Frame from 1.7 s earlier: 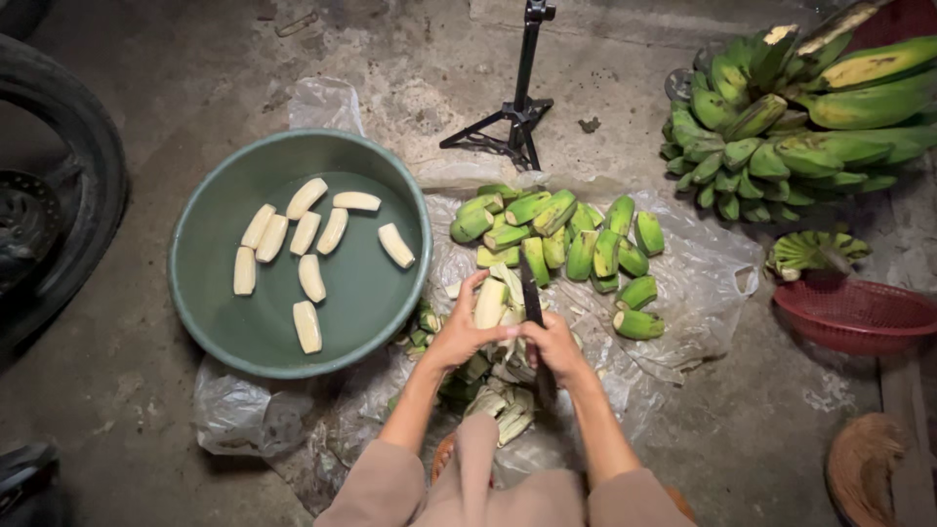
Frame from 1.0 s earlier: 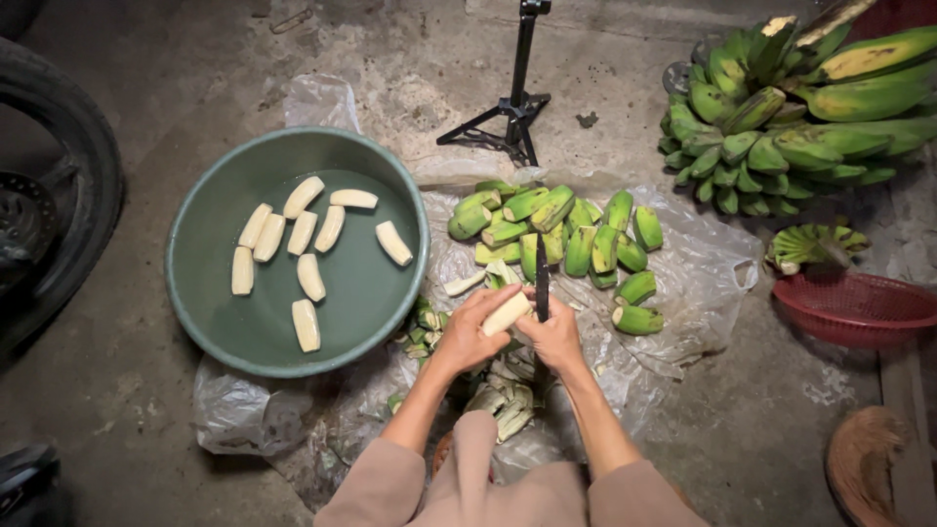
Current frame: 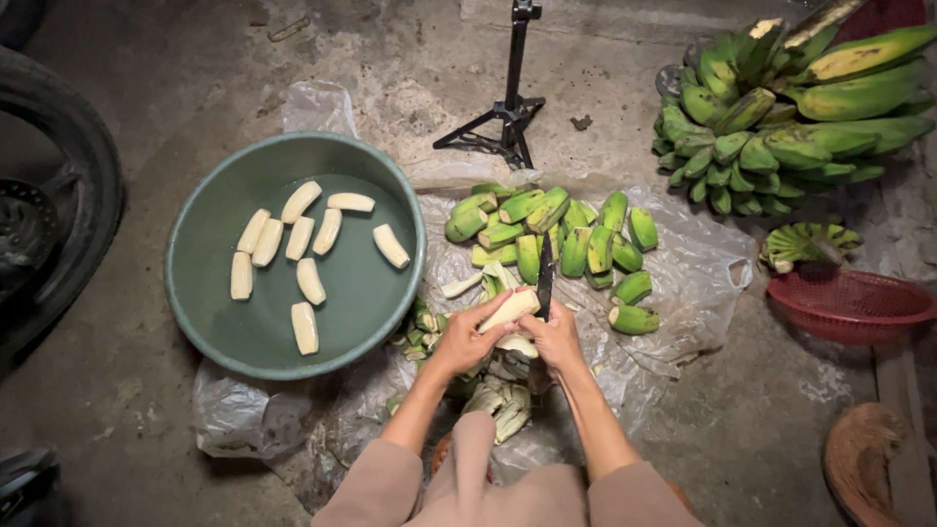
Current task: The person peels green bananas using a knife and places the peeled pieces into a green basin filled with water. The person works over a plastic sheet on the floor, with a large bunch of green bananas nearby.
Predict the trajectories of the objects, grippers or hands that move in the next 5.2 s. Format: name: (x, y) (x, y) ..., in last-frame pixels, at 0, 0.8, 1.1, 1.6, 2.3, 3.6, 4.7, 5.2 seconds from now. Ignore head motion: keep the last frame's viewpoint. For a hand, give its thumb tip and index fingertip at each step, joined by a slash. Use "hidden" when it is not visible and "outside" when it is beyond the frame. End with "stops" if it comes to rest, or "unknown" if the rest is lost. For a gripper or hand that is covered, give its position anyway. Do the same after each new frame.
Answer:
black-bladed knife: (543, 297) (533, 302) (527, 301) (524, 301) (496, 303) (514, 316) (518, 320) (530, 319)
pale peeled banana: (509, 310) (501, 311) (492, 308) (483, 305) (482, 302) (488, 314) (490, 312) (479, 300)
left hand: (510, 327)/(508, 290) (507, 325)/(499, 302) (498, 316)/(494, 300) (498, 320)/(488, 290) (495, 316)/(487, 276) (490, 329)/(494, 286) (498, 325)/(498, 295) (486, 307)/(486, 279)
right hand: (519, 318)/(518, 293) (512, 322)/(515, 310) (516, 313)/(510, 312) (523, 305)/(524, 276) (501, 315)/(505, 282) (519, 308)/(504, 288) (524, 309)/(513, 301) (544, 297)/(524, 314)

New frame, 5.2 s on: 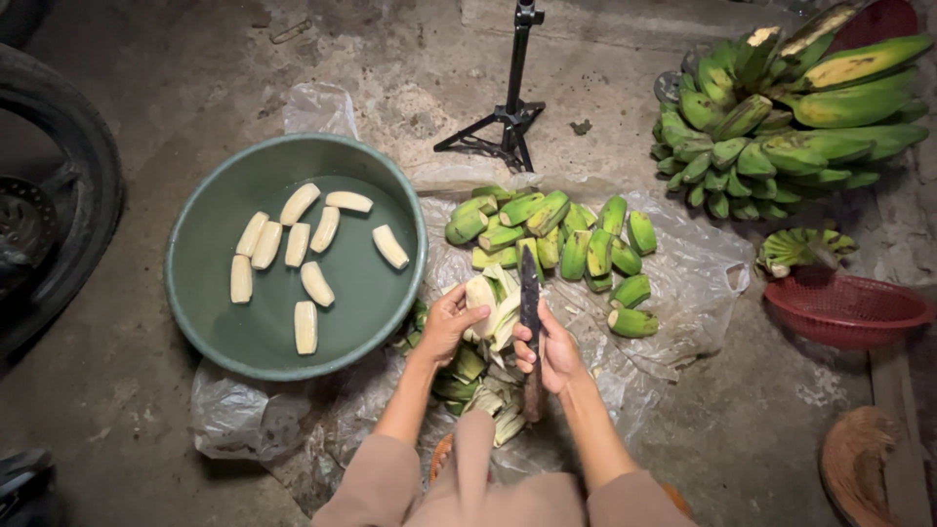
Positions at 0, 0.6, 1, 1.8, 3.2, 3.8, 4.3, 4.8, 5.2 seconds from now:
black-bladed knife: (531, 322) (515, 322) (489, 321) (512, 319) (480, 350) (477, 347) (473, 335) (486, 317) (508, 300)
pale peeled banana: (480, 303) (468, 302) (460, 298) (476, 301) (456, 308) (460, 306) (458, 301) (472, 309) (482, 323)
left hand: (488, 310)/(488, 283) (476, 292)/(456, 283) (452, 283)/(449, 287) (469, 287)/(461, 286) (442, 282)/(463, 287) (448, 281)/(466, 288) (441, 276)/(464, 286) (455, 279)/(470, 282) (474, 285)/(495, 299)
right hand: (546, 301)/(526, 318) (518, 313)/(519, 291) (489, 328)/(510, 294) (508, 313)/(513, 299) (472, 361)/(474, 322) (473, 355)/(478, 326) (473, 344)/(483, 319) (486, 329)/(495, 295) (512, 310)/(519, 281)

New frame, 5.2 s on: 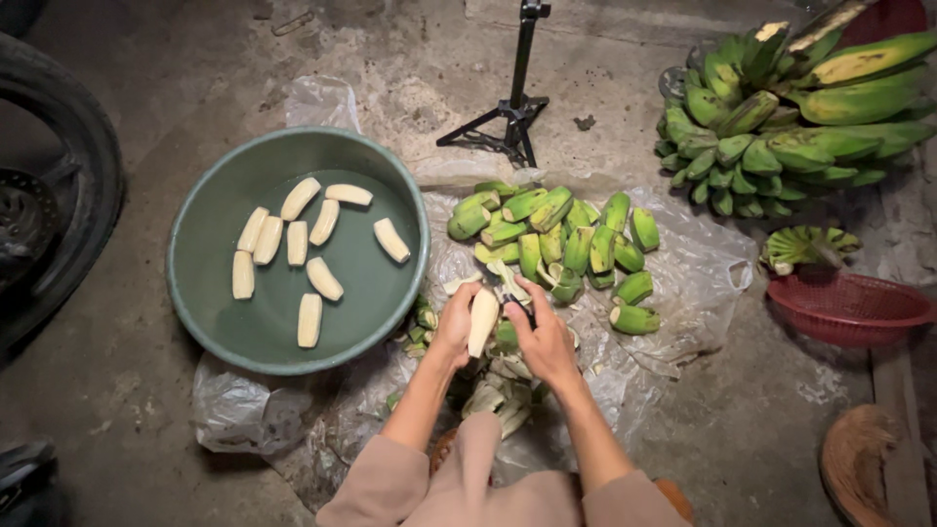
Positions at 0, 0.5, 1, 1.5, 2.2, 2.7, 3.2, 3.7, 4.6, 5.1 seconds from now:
black-bladed knife: (508, 297) (488, 327) (497, 310) (531, 319) (498, 309) (503, 308) (533, 320) (528, 331) (577, 328) (567, 332)
pale peeled banana: (482, 321) (473, 308) (480, 320) (480, 316) (471, 316) (481, 317) (481, 325) (343, 292) (351, 215) (351, 215)
left hand: (475, 283)/(495, 296) (461, 280)/(486, 284) (470, 289)/(494, 295) (475, 285)/(492, 285) (466, 287)/(484, 273) (483, 300)/(496, 272) (484, 315)/(497, 286) (342, 280)/(340, 279) (511, 258)/(503, 243) (500, 247)/(499, 238)
right hand: (513, 307)/(520, 279) (485, 338)/(496, 294) (501, 324)/(512, 288) (535, 305)/(533, 283) (496, 323)/(505, 288) (508, 323)/(512, 291) (530, 303)/(522, 287) (532, 329)/(521, 324) (555, 347)/(555, 338) (551, 343)/(559, 338)

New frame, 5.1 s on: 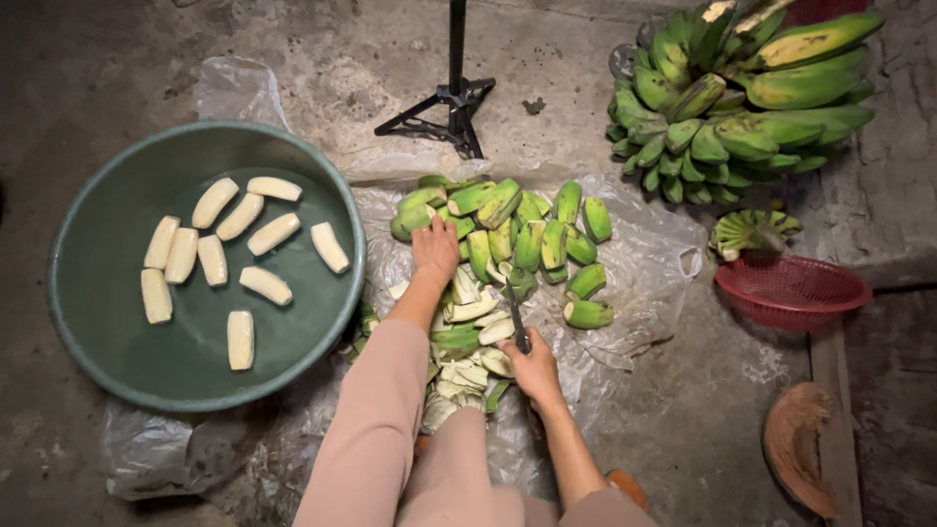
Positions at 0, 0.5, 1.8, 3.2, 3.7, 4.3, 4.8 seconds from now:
black-bladed knife: (520, 329) (518, 321) (451, 346) (416, 354) (422, 345) (430, 340) (434, 336)
green banana with trimmed ends: (414, 222) (448, 243) (372, 335) (378, 335) (377, 338) (393, 340) (398, 346)
left hand: (449, 238)/(447, 228) (455, 264)/(433, 223) (350, 276)/(402, 280) (375, 276)/(402, 288) (369, 284)/(390, 292) (383, 293)/(390, 287) (397, 297)/(404, 288)
right hand: (504, 343)/(513, 335) (504, 326)/(501, 332) (469, 341)/(437, 320) (418, 369)/(423, 330) (422, 363)/(425, 321) (428, 356)/(436, 318) (430, 347)/(433, 311)

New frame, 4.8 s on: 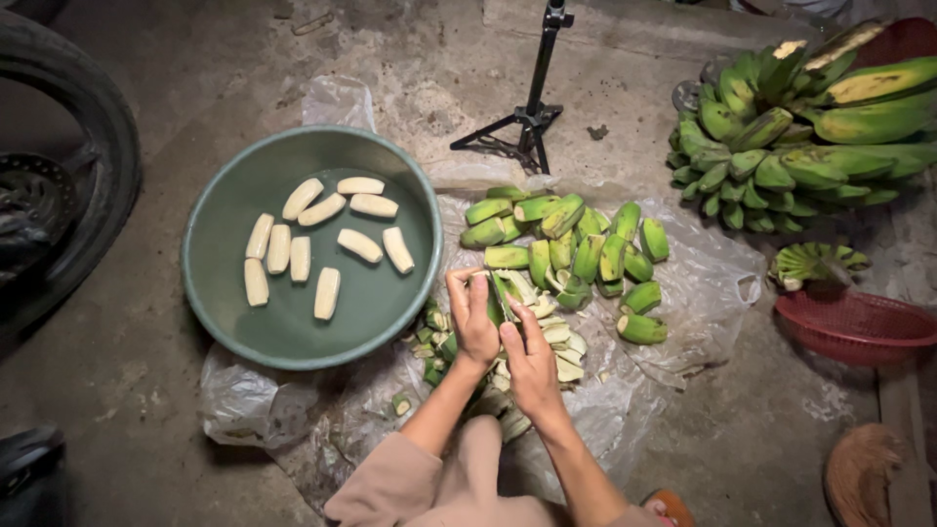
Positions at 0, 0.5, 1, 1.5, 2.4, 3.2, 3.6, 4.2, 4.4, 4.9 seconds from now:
black-bladed knife: (508, 315) (511, 319) (513, 320) (522, 333) (537, 313) (555, 312) (551, 307) (549, 303) stops
green banana with trimmed ends: (492, 302) (491, 304) (490, 305) (479, 304) (511, 311) (508, 304) (514, 313) (516, 311) (516, 309) (503, 305)
left hand: (475, 280)/(481, 275) (475, 286)/(475, 268) (491, 305)/(475, 276) (454, 278)/(471, 272) (494, 278)/(504, 274) (509, 302)/(508, 287) (520, 325)/(515, 298) (518, 321)/(516, 293) (514, 314)/(514, 291) (487, 291)/(504, 288)
right hand: (505, 323)/(508, 294) (507, 331)/(505, 297) (515, 333)/(511, 308) (532, 316)/(500, 304) (513, 329)/(520, 312) (525, 321)/(530, 326) (523, 318)/(524, 317) (532, 320)/(529, 303) (532, 317)/(534, 302) (519, 318)/(525, 298)

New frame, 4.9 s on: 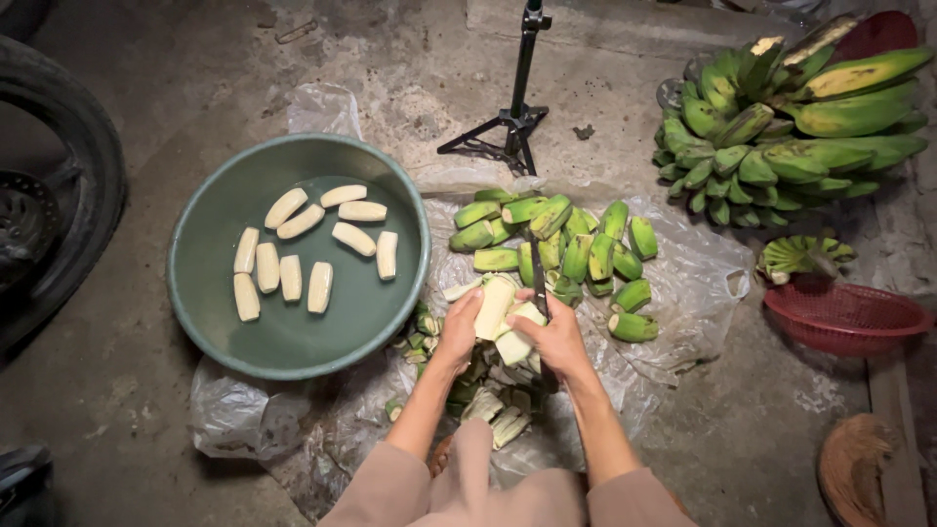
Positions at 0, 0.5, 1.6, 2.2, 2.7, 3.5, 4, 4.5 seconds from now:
black-bladed knife: (540, 300) (526, 314) (535, 320) (527, 313) (530, 313) stops
green banana with trimmed ends: (495, 307) (485, 295) (475, 303) (494, 326) (499, 324) stops
left hand: (479, 293)/(495, 290) (467, 289)/(475, 278) (453, 281)/(463, 289) (489, 299)/(491, 302) (498, 296)/(502, 304) (510, 341)/(509, 314) (511, 327)/(515, 307) (507, 328)/(514, 312)
right hand: (511, 320)/(516, 300) (492, 326)/(518, 301) (523, 320)/(519, 314) (500, 345)/(505, 312) (507, 331)/(510, 306) (517, 327)/(510, 306) (521, 319)/(514, 307) (523, 322)/(514, 307)

